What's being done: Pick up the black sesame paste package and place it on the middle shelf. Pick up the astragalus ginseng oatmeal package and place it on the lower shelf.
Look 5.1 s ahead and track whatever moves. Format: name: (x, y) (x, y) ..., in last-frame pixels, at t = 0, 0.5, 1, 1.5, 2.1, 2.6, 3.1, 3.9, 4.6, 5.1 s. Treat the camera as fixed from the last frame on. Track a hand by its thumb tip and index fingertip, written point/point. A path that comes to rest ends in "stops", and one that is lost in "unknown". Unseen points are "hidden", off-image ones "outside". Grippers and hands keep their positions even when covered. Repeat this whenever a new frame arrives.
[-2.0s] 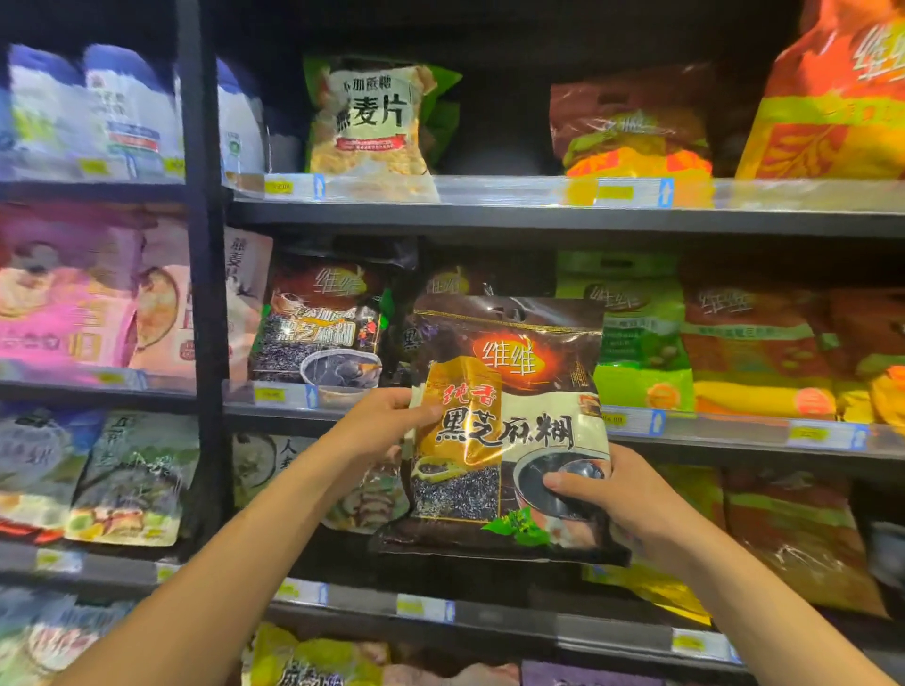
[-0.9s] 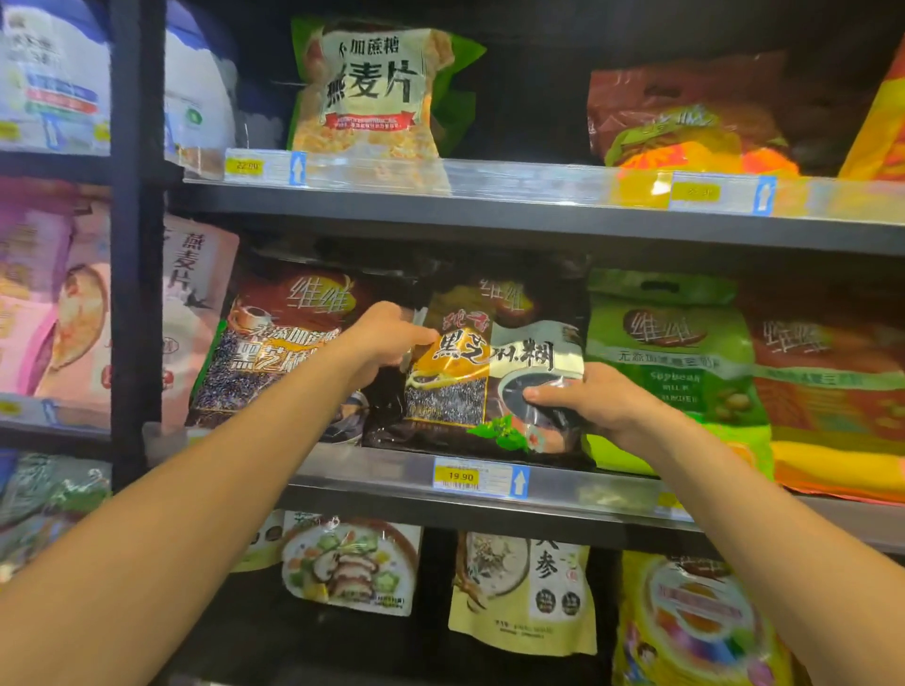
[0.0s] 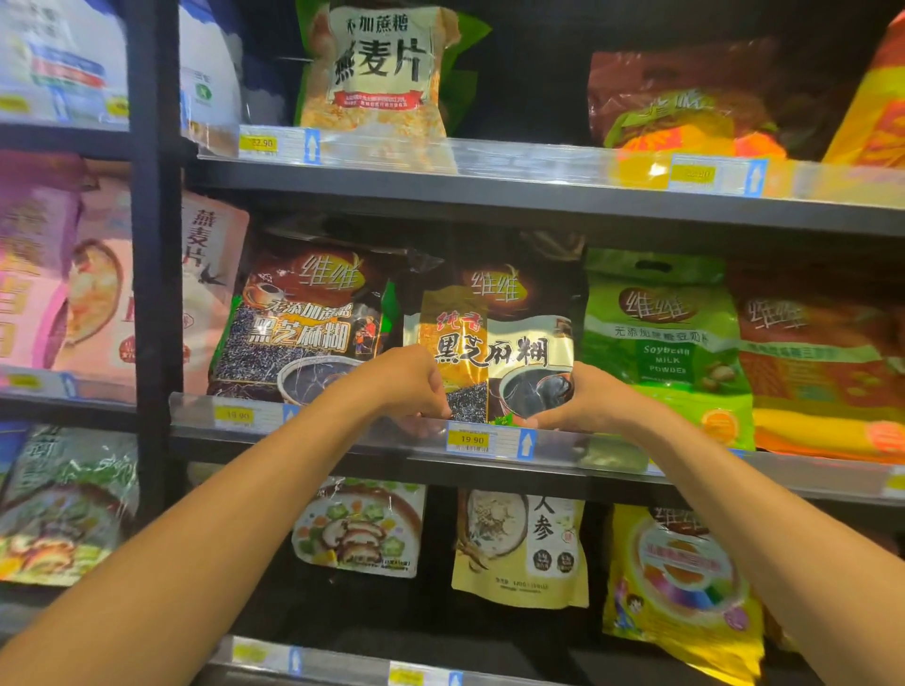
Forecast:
yellow astragalus ginseng oatmeal package: (520, 540) (520, 540) (520, 540) (520, 540) (520, 540) (520, 540) (520, 540) (520, 522) (516, 526) (500, 545)
left hand: (445, 410)/(440, 419) (444, 405)/(439, 413) (441, 385)/(431, 407) (455, 420)/(453, 375) outside/(508, 623) outside/(472, 680) (453, 638)/(444, 570) (484, 505)/(455, 489) (491, 488)/(485, 493) (471, 495)/(468, 501)
right hand: (517, 426)/(522, 396) (504, 422)/(525, 396) (531, 394)/(559, 389) (581, 442)/(596, 393) outside/(721, 648) outside outside/(612, 624) (540, 584)/(593, 541) (527, 575)/(563, 536) (530, 595)/(559, 573)

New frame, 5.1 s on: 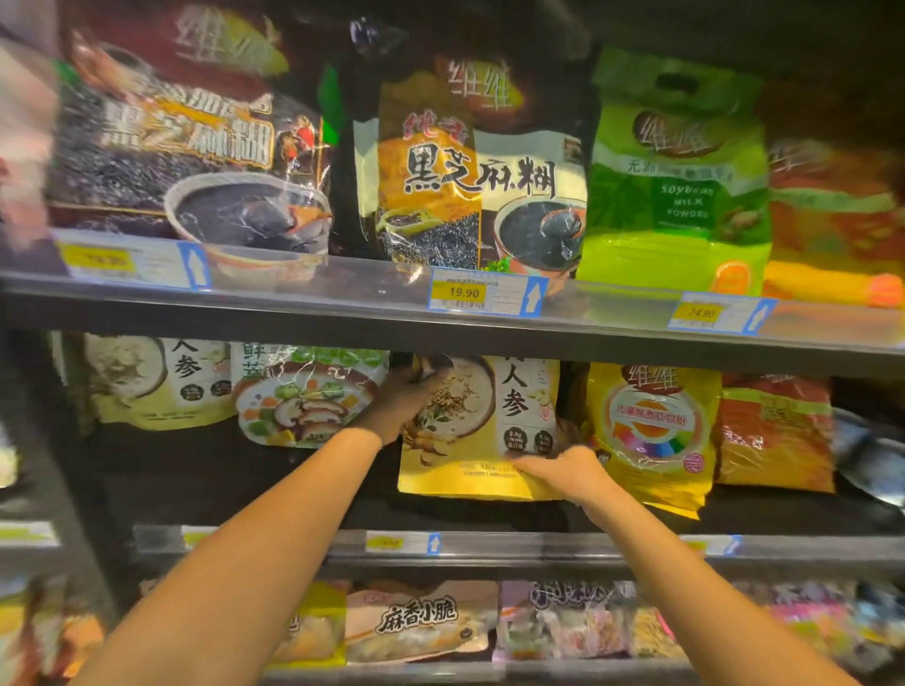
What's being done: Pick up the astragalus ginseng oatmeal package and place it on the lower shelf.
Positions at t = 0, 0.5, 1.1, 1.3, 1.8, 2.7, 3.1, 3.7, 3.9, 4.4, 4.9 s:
yellow astragalus ginseng oatmeal package: (478, 414) (470, 443) (488, 534) (482, 613) outside outside outside outside outside (20, 396) (97, 391)
left hand: (446, 365)/(441, 373) (433, 393)/(418, 408) (427, 471)/(424, 485) (403, 550)/(399, 566) outside outside outside outside outside outside (36, 370)/(60, 370)
right hand: (510, 459)/(536, 436) (512, 525)/(537, 491) (554, 669)/(596, 624) outside outside outside outside outside outside outside/(106, 425) (96, 461)/(182, 429)

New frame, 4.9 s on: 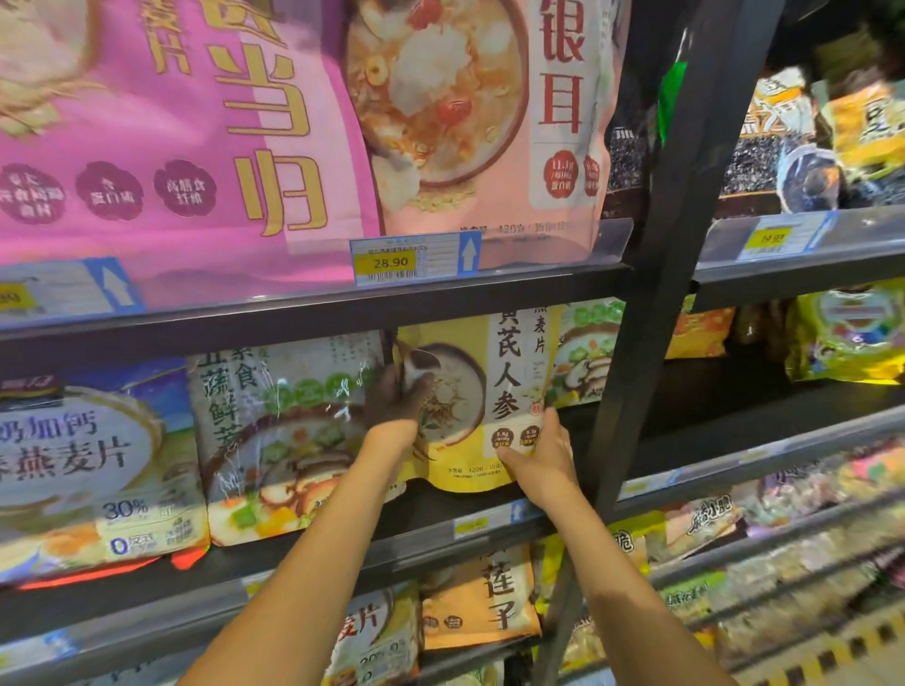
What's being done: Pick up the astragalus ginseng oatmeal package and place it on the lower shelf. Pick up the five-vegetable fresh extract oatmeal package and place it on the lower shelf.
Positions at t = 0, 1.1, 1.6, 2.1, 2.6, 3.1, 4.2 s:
left hand: (432, 377)/(422, 376) (440, 438)/(421, 441) (439, 434)/(430, 461) (437, 450)/(426, 446) (433, 535)/(403, 458) outside/(605, 610) (721, 448)/(654, 394)
right hand: (499, 446)/(546, 403) (468, 454)/(518, 430) (464, 451)/(516, 423) (470, 455)/(509, 433) (487, 527)/(502, 451) outside/(756, 604) (786, 466)/(792, 408)

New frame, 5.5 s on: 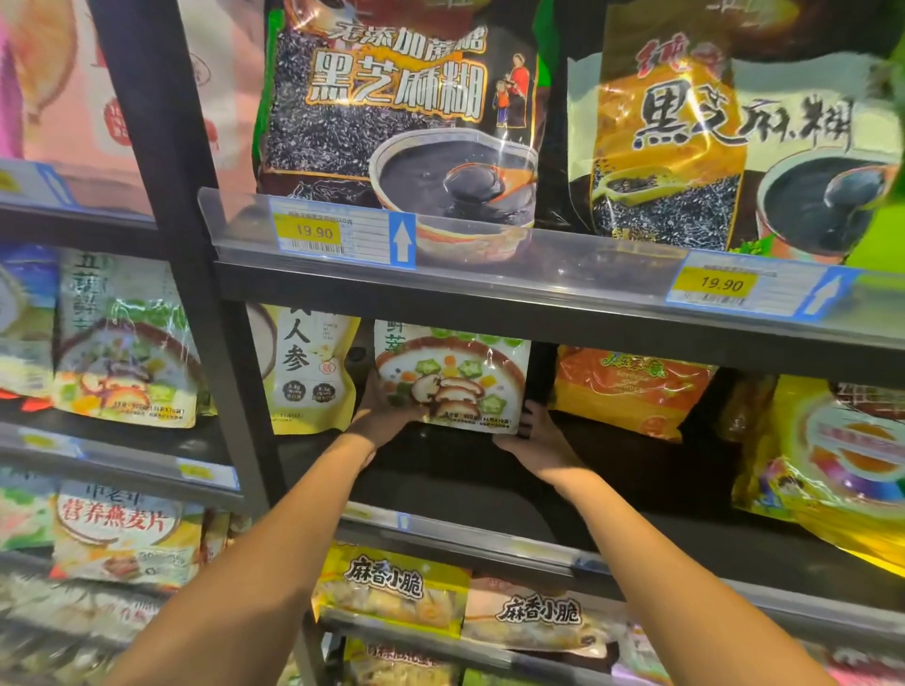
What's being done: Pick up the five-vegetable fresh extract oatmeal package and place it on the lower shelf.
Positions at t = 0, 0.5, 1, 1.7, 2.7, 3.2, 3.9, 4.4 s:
white and green five-vegetable oatmeal package: (451, 369) (473, 383) (477, 397) (481, 397) (490, 583) outside outside outside
left hand: (426, 415)/(392, 376) (434, 364)/(413, 354) (438, 396)/(426, 382) (437, 384)/(409, 379) (423, 580)/(434, 542) outside/(404, 601) outside outside
right hand: (493, 439)/(524, 403) (505, 443)/(527, 413) (511, 464)/(528, 420) (533, 451)/(550, 435) outside outside outside outside

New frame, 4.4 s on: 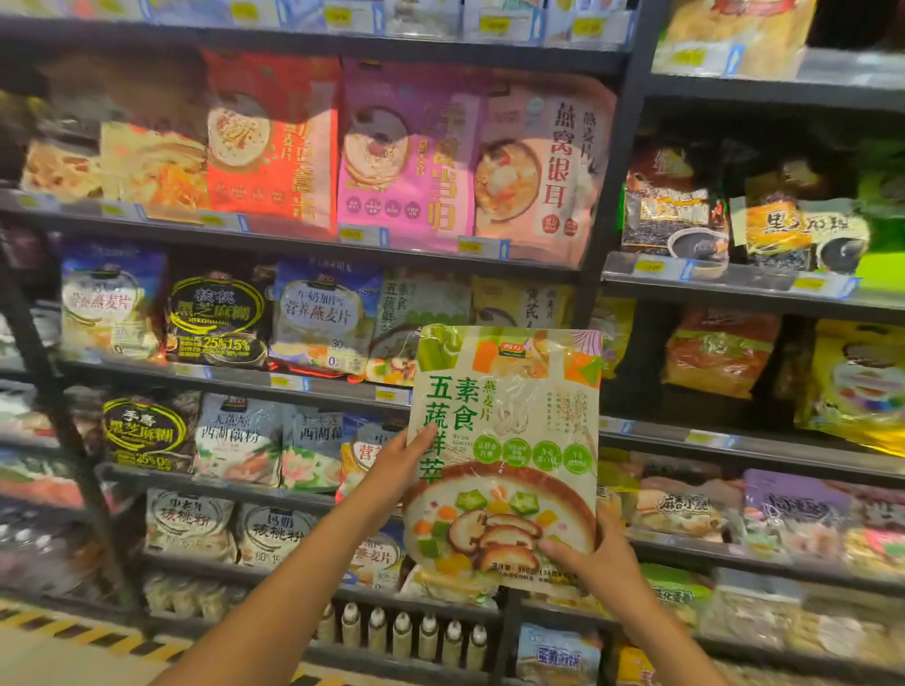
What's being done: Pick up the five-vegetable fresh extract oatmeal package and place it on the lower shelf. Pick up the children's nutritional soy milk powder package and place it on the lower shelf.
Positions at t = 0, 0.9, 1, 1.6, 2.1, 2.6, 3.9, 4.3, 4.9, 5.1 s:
white and green five-vegetable oatmeal package: (505, 458) (425, 382) (423, 374) (426, 336) (427, 336) (423, 347) (432, 345) stops
left hand: (438, 417)/(435, 419) (372, 338)/(375, 348) (374, 327)/(373, 340) (383, 290)/(375, 310) (385, 299)/(380, 322) (380, 315)/(384, 328) (381, 398)/(377, 352) (495, 427)/(497, 375) (777, 474)/(776, 413) (822, 466)/(817, 412)
right hand: (537, 545)/(566, 503) (442, 433)/(468, 417) (441, 420)/(464, 406) (445, 360)/(464, 352) (443, 369)/(465, 364) (438, 383)/(462, 368) (452, 420)/(483, 380) (574, 453)/(609, 405) (876, 512)/outside outside

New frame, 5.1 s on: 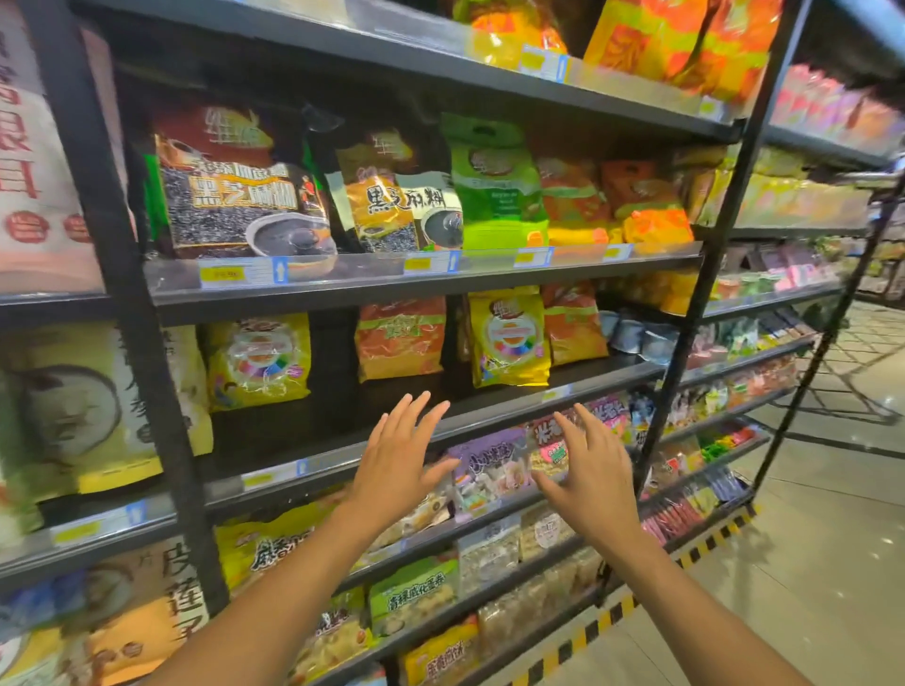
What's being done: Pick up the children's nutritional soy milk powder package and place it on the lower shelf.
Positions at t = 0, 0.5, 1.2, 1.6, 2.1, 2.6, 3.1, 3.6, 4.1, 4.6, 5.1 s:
yellow children's soy milk powder package with rainbow ring: (509, 335) (509, 335) (508, 346) (506, 347) (504, 350) (489, 347) (458, 368) (408, 418) (340, 454) (307, 422) (289, 380)
left hand: (460, 455)/(448, 398) (493, 385)/(477, 350) (497, 344)/(470, 340) (498, 337)/(490, 334) (500, 337)/(493, 333) (482, 330)/(470, 331) (447, 360)/(440, 363) (389, 429)/(374, 429) (315, 473)/(303, 472) (296, 441)/(261, 443) (276, 382)/(242, 376)
right hand: (534, 467)/(560, 416) (547, 402)/(571, 369) (538, 373)/(554, 352) (530, 368)/(545, 365) (533, 367)/(551, 366) (523, 360)/(540, 357) (504, 388)/(506, 360) (463, 457)/(461, 418) (403, 492)/(402, 449) (357, 449)/(362, 413) (324, 390)/(335, 369)

